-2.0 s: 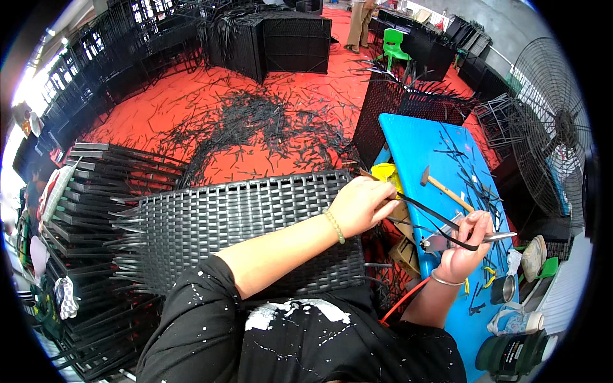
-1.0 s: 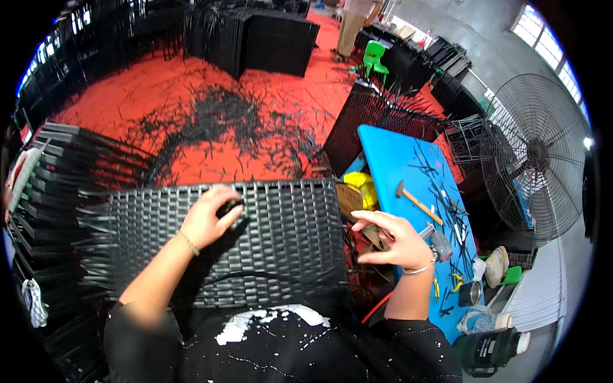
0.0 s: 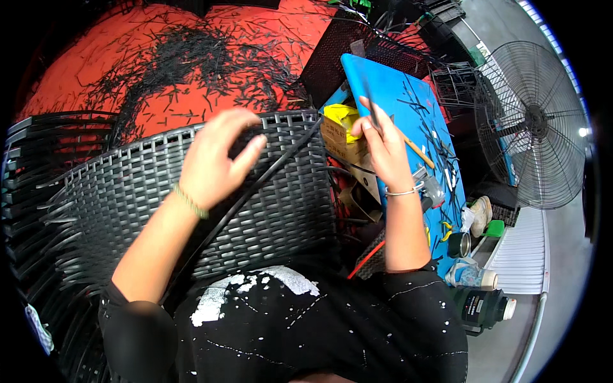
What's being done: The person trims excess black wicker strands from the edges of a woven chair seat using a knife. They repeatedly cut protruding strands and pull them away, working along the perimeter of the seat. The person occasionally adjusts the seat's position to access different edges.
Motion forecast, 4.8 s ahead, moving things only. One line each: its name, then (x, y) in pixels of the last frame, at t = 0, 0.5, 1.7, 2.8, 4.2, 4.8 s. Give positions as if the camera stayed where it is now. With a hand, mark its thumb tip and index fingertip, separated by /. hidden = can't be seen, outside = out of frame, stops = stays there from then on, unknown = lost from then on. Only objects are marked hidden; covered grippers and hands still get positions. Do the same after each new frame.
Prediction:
black woven wicker seat panel: (216, 213) (217, 199) (215, 199) (229, 194) (156, 197) (150, 214)
slim metal knife: (374, 115) (339, 130) (334, 137) (322, 124) (310, 122) (310, 99)
left hand: (259, 146)/(255, 125) (241, 132)/(227, 112) (243, 133)/(227, 113) (241, 132)/(231, 112) (251, 133)/(237, 112) (251, 133)/(235, 110)
right hand: (361, 123)/(357, 102) (354, 148)/(351, 132) (343, 153)/(340, 144) (324, 133)/(324, 141) (330, 116)/(317, 102) (317, 109)/(324, 105)

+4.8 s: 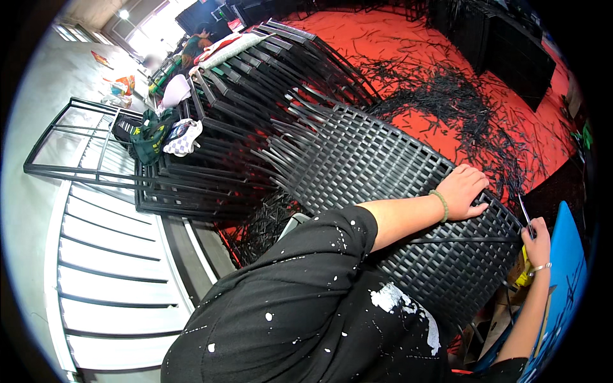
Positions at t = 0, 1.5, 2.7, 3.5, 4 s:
black woven wicker seat panel: (397, 191) (435, 225) (431, 222) (431, 220) (442, 223)
slim metal knife: (528, 218) (522, 223) (520, 207) (530, 215) (536, 210)
left hand: (484, 208)/(486, 183) (475, 189)/(479, 172) stops
right hand: (526, 231)/(532, 231) (525, 220)/(524, 228) (516, 224)/(526, 226) (527, 227)/(535, 223) (532, 221)/(541, 220)

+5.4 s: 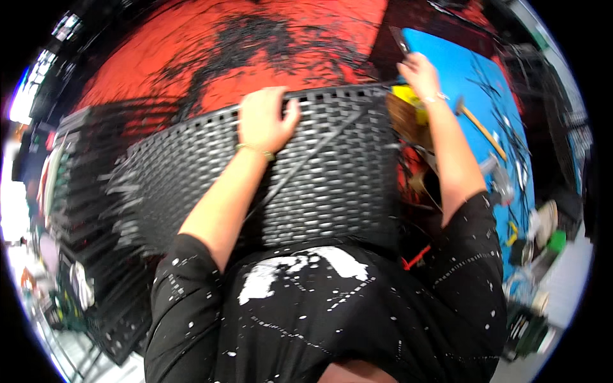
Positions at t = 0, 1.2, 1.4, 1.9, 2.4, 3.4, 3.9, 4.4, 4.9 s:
black woven wicker seat panel: (278, 172) (302, 168) (299, 168) (300, 166) (291, 169) (265, 181) (286, 167) (292, 163) (297, 165)
slim metal knife: (401, 44) (428, 49) (405, 52) (349, 48) (339, 82) (460, 76) (513, 85) (531, 141) (518, 157)
long black wicker strand: (388, 83) (395, 77) (386, 81) hidden hidden (441, 84) (431, 76) (459, 92) (463, 112)
left hand: (292, 104)/(281, 93) (278, 101)/(269, 83) (280, 102)/(271, 86) (280, 101)/(272, 87) (283, 103)/(274, 89) (290, 102)/(281, 90) (283, 104)/(274, 91) stops
right hand: (394, 64)/(403, 58) (413, 55)/(418, 56) (407, 63)/(417, 62) (369, 62)/(374, 61) (362, 85)/(362, 80) (475, 79)/(480, 76) (492, 66)/(492, 67) (534, 120)/(529, 112) (502, 131)/(504, 126)

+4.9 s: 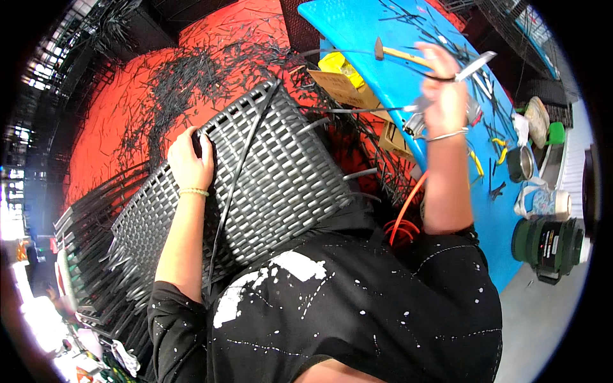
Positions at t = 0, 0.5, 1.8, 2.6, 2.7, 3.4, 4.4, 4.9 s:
black woven wicker seat panel: (235, 187) (238, 184) (234, 174) (215, 198) (215, 198) (215, 198) (228, 188) (229, 187)
slim metal knife: (465, 73) (309, 146) (319, 141) (330, 142) (330, 146) (227, 173) (233, 102) (241, 98)
long black wicker strand: (383, 56) (343, 46) (306, 45) (299, 142) (300, 138) (312, 51) (336, 77) (338, 76)
left hand: (205, 136)/(195, 127) (204, 133)/(196, 127) (258, 72)/(264, 79) (272, 108)/(279, 94) (278, 122)/(288, 104) (202, 195)/(227, 199) (219, 114)/(214, 111) (226, 106)/(224, 112)
right hand: (431, 53)/(432, 47) (305, 152)/(308, 128) (313, 150)/(312, 129) (316, 154)/(306, 145) (316, 155)/(304, 148) (306, 111)/(300, 67) (298, 63)/(276, 73) (296, 65)/(274, 74)

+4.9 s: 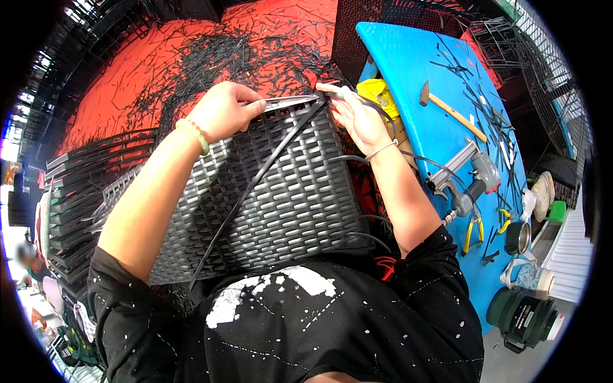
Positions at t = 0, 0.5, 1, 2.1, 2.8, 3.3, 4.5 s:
slim metal knife: (280, 102) (284, 104) (290, 113) (294, 115) stops
long black wicker strand: (385, 113) (385, 113) (385, 114) (452, 106) (446, 124) (330, 92) (345, 92)
left hand: (263, 106)/(257, 111) (270, 107)/(263, 113) (273, 118)/(278, 124) (282, 121)/(285, 130) (285, 122)/(288, 128) (287, 124)/(292, 129) (283, 124)/(288, 133)
right hand: (344, 87)/(318, 87) (346, 87)/(319, 87) (346, 86)/(319, 87) (575, 158)/(567, 139) (565, 81)/(561, 76) (344, 97)/(337, 92) (354, 95)/(357, 103)

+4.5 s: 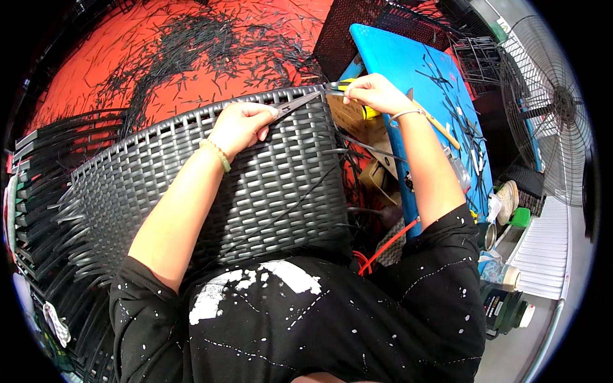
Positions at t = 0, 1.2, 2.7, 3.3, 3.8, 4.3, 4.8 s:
slim metal knife: (289, 106) (286, 104) (301, 72) (306, 73) (279, 50) (250, 73) (257, 105)
long black wicker strand: (337, 88) (337, 75) (388, 91) (394, 94) (386, 79) (355, 83) (365, 75)
left hand: (275, 112)/(278, 121) (271, 108)/(275, 114) (304, 95)/(287, 84) (299, 89)/(292, 81) (273, 70)/(268, 76) (244, 94)/(231, 101) (237, 109)/(235, 120)
right hand: (346, 93)/(346, 101) (331, 91)/(328, 99) (319, 88)/(318, 97) (313, 87)/(315, 93) (337, 85)/(341, 87) (291, 94)/(288, 92) (304, 85)/(309, 89)

